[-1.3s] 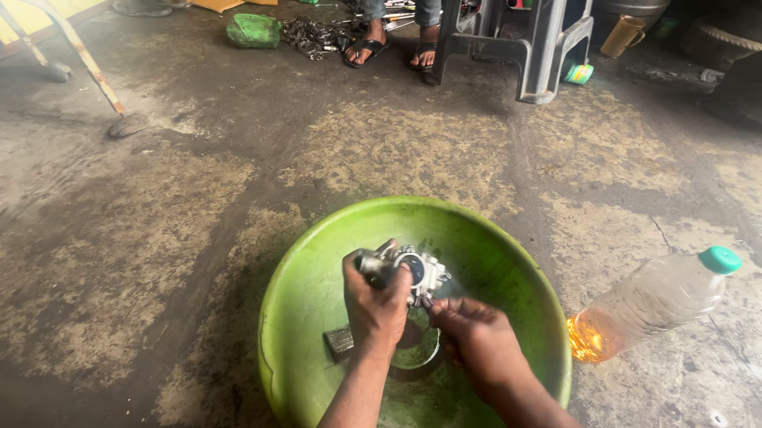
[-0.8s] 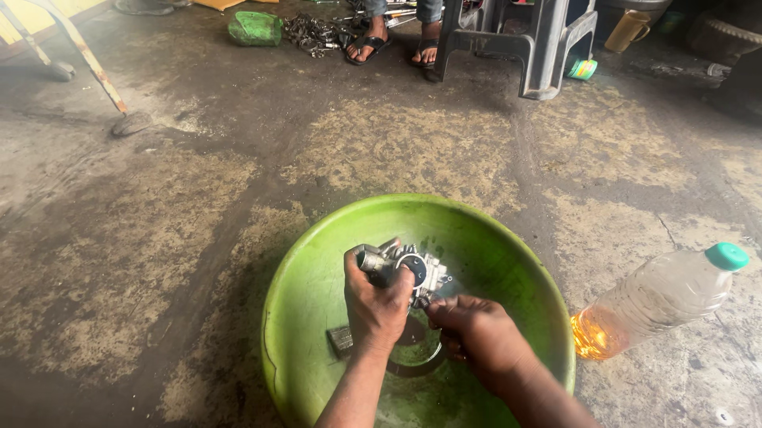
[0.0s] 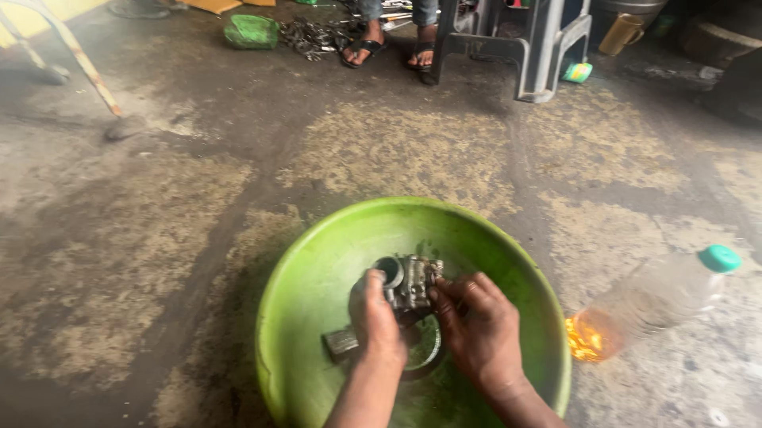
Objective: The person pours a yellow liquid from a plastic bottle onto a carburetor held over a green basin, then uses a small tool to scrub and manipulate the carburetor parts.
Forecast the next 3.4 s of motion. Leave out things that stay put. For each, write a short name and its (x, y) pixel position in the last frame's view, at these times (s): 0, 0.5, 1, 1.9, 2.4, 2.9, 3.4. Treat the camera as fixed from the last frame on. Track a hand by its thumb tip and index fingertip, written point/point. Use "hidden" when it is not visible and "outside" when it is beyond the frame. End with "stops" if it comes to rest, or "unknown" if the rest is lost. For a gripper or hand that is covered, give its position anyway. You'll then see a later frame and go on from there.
metal carburetor: (407, 284) (396, 283) (409, 286) (402, 268) (406, 283) (392, 281) (402, 284)
small scrubbing brush: (441, 284) (449, 286) (446, 281) (445, 309) (443, 302) stops
left hand: (373, 268)/(383, 265) (351, 273)/(393, 266) (369, 268)/(415, 264) (382, 248)/(398, 251) (389, 271)/(382, 244) (370, 273)/(356, 246) (380, 277)/(373, 248)
right hand: (438, 299)/(444, 287) (458, 296)/(454, 287) (442, 304)/(436, 292) (456, 349)/(451, 328) (460, 299)/(453, 295) (457, 313)/(452, 306) (449, 305)/(448, 295)

